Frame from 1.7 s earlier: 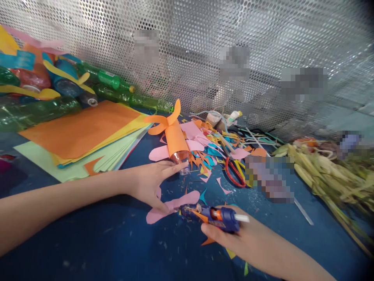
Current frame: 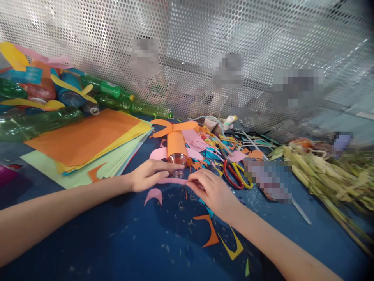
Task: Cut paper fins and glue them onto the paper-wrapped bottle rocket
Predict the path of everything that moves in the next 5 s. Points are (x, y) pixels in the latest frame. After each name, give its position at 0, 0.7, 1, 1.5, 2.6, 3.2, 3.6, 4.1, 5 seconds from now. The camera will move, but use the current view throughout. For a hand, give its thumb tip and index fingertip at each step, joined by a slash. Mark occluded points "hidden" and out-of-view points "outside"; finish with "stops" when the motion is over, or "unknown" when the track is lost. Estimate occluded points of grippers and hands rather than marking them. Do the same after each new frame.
pink two-lobed paper strip: (175, 181) (177, 180) (177, 180) (181, 181) (182, 182) (182, 182) (183, 181) (184, 179) (169, 161)
orange paper-wrapped bottle rocket: (176, 147) (177, 148) (178, 148) (178, 151) (180, 150) (181, 150) (181, 147) (182, 142) (182, 139)
left hand: (169, 172)/(184, 167) (174, 190)/(187, 172) (176, 190)/(187, 174) (180, 186)/(188, 175) (177, 187)/(188, 172) (179, 189)/(189, 173) (178, 185)/(188, 173) (178, 183)/(189, 174) (165, 158)/(173, 156)
right hand: (189, 182)/(187, 184) (185, 182)/(189, 184) (187, 181)/(191, 186) (185, 183)/(188, 182) (185, 185)/(188, 180) (184, 185)/(191, 180) (188, 182)/(190, 182) (190, 183)/(190, 171) (232, 201)/(222, 184)

